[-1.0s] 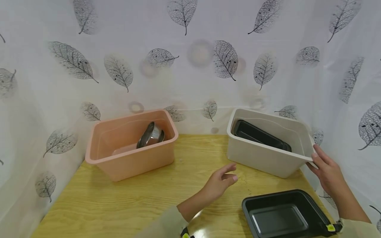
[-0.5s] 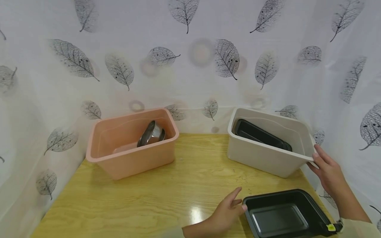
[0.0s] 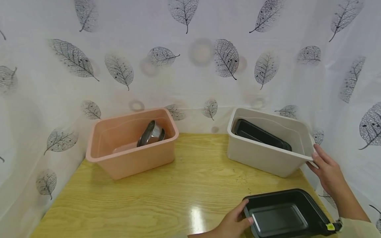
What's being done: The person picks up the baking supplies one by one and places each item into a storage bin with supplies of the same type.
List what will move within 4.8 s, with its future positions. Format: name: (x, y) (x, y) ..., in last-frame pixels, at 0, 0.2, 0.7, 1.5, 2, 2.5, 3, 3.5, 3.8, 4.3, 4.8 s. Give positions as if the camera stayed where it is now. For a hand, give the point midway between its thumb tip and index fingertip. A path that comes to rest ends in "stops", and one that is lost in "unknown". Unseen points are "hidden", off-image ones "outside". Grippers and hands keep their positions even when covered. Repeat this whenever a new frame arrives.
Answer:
black rectangular loaf pan: (285, 214) (284, 214) (282, 211) (270, 198) (262, 188) (258, 175) (257, 167) (264, 150) (268, 138) (276, 131) (271, 130)
left hand: (251, 209) (251, 210) (250, 202) (239, 186) (230, 173) (226, 161) (223, 151) (228, 135) (233, 126) (242, 119) (246, 115)

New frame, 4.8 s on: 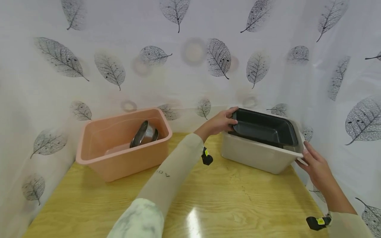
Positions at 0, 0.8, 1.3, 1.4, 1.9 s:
black rectangular loaf pan: (263, 128) (255, 130) (255, 134) stops

